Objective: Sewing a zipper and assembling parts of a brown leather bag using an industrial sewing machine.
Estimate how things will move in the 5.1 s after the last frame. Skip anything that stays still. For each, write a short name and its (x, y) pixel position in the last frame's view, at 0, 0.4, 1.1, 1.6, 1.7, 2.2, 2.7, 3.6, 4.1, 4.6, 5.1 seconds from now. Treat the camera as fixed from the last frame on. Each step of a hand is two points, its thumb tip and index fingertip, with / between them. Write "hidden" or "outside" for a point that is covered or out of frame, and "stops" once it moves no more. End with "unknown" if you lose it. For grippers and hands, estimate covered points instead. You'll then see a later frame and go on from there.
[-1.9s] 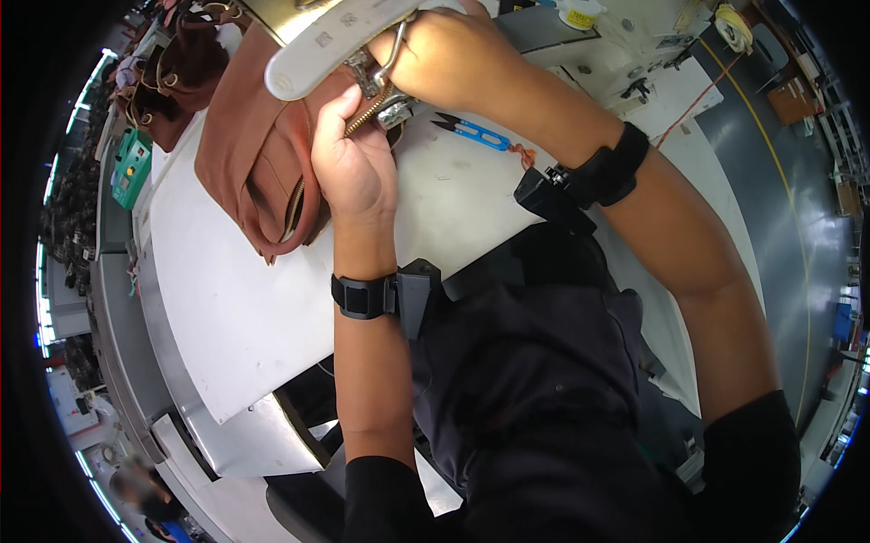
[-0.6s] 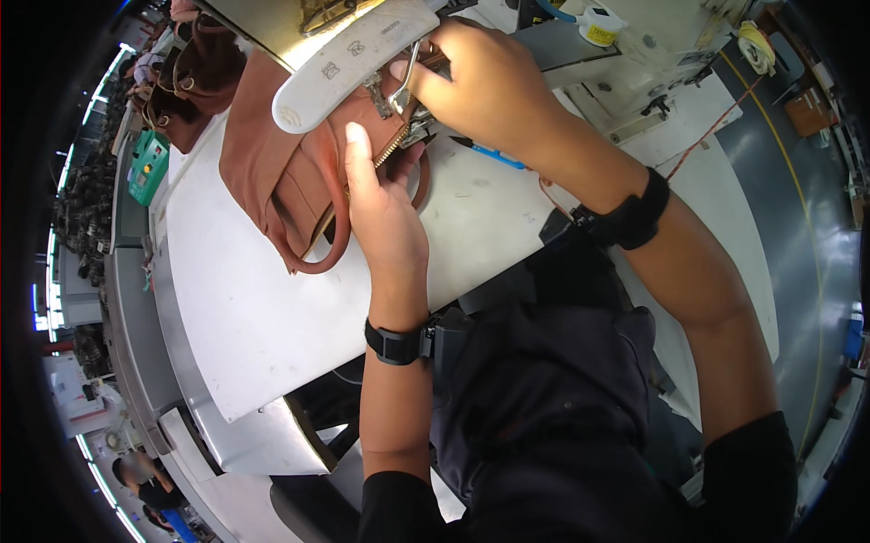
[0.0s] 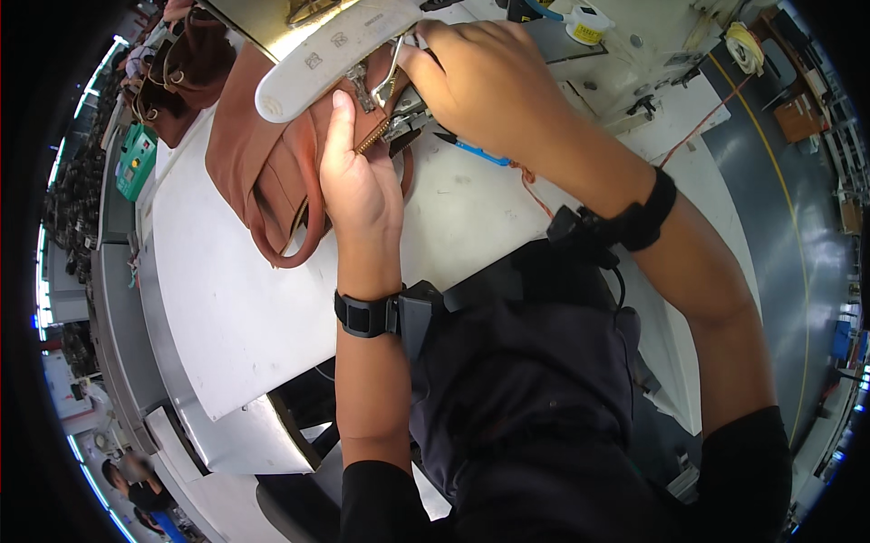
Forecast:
brown leather bag with zipper: (283, 152) (281, 149) (274, 159) (275, 158) (272, 153) (274, 161) (273, 161) (279, 160) (286, 163) (267, 150) (245, 123)
metal swing-arm sewing guide: (393, 65) (392, 63) (396, 73) (393, 75) (391, 70) (396, 87) (392, 83) (387, 73) (374, 76) (382, 73) (386, 77)
left hand: (329, 96)/(340, 71) (334, 96)/(347, 72) (361, 145)/(392, 149) (358, 147)/(380, 145) (351, 146)/(378, 141) (357, 151)/(385, 133) (356, 149)/(387, 135) (361, 151)/(388, 144) (463, 238)/(448, 227) (370, 160)/(358, 158) (311, 121)/(301, 113)
right hand: (415, 61)/(417, 54) (384, 67)/(388, 63) (375, 67)/(409, 72) (383, 73)/(402, 62) (376, 65)/(405, 53) (376, 74)/(414, 66) (391, 70)/(413, 52) (390, 68)/(420, 60) (382, 75)/(413, 66) (387, 69)/(420, 61) (386, 76)/(419, 68)

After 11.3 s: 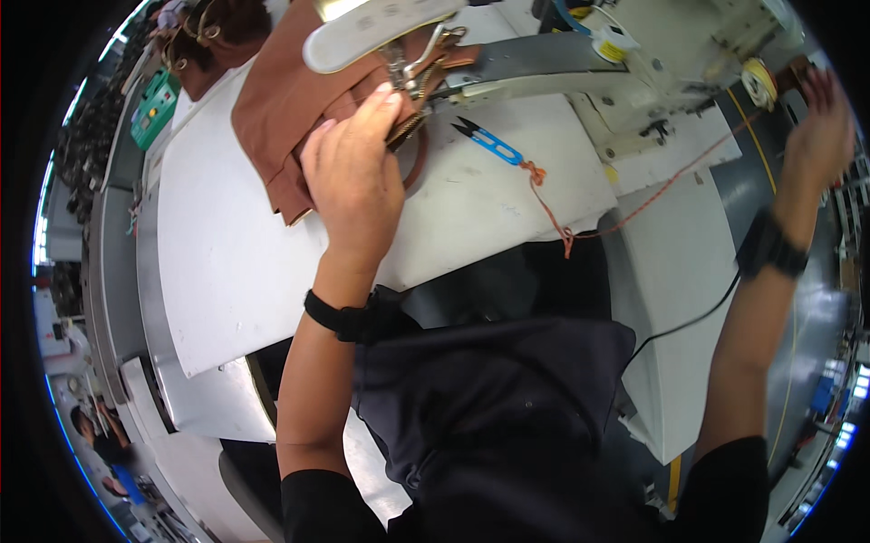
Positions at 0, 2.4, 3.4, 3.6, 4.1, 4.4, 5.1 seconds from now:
brown leather bag with zipper: (302, 119) (281, 112) stops
metal swing-arm sewing guide: (428, 52) (428, 52) (435, 79) (443, 63) (445, 49) (447, 50) (442, 66)

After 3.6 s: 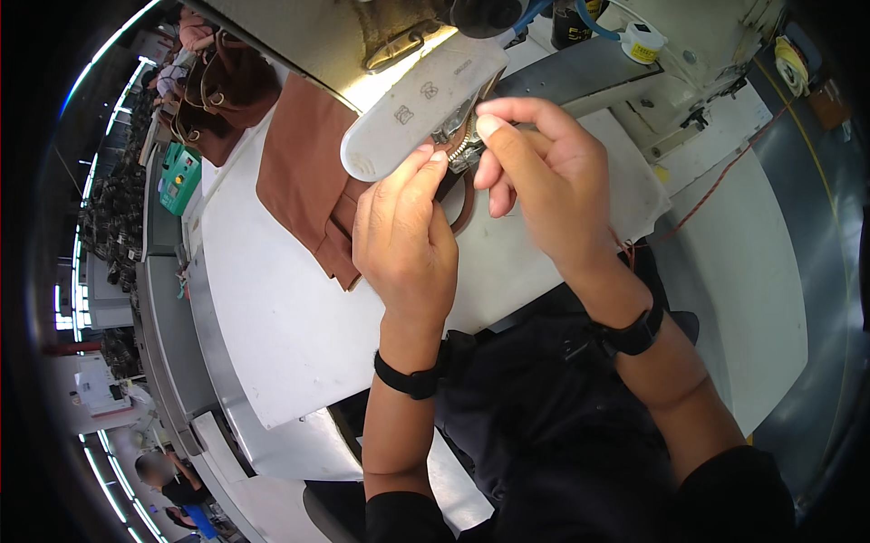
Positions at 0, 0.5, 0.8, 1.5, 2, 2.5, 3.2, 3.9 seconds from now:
brown leather bag with zipper: (315, 179) (316, 185) (318, 188) (317, 178) (314, 182) (391, 206) (427, 297) (422, 275)
left hand: (424, 188)/(442, 157) (413, 188)/(433, 157) (414, 187)/(433, 155) (414, 186)/(431, 158) (422, 178)/(433, 152) (396, 132)/(393, 123) (411, 179)/(405, 151) (441, 117)/(457, 116)
right hand: (490, 126)/(479, 122) (457, 110)/(455, 133) (459, 112)/(457, 134) (466, 111)/(460, 129) (462, 108)/(457, 130) (453, 93)/(463, 129) (483, 122)/(472, 122) unknown

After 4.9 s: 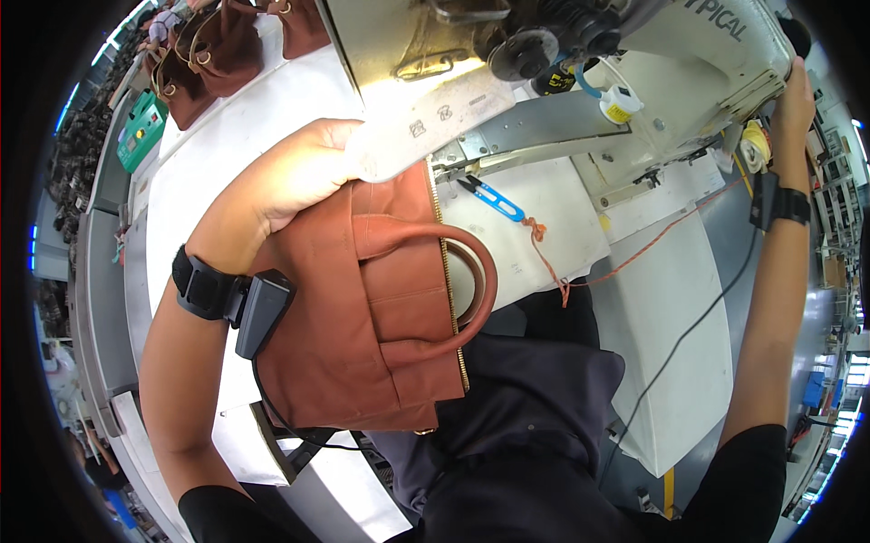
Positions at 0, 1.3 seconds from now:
brown leather bag with zipper: (357, 299) (376, 299)
left hand: (380, 161)/(404, 146) (372, 154)/(387, 141)

